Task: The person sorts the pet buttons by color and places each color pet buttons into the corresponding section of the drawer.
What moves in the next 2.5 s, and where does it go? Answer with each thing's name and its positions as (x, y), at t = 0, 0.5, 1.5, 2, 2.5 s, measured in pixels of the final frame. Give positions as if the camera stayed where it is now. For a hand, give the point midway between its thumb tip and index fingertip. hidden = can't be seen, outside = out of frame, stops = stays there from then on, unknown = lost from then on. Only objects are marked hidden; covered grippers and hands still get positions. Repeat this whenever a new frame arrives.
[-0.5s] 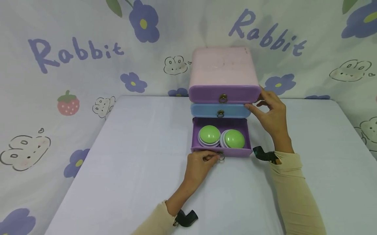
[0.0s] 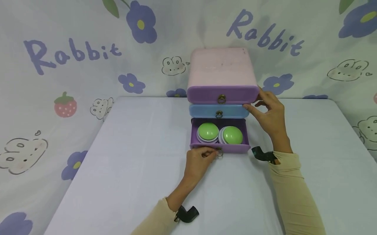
purple plastic drawer with ring pull: (219, 142) (219, 136) (220, 128) (220, 125) (220, 122)
left hand: (211, 154) (212, 145) (211, 133) (211, 129) (210, 126)

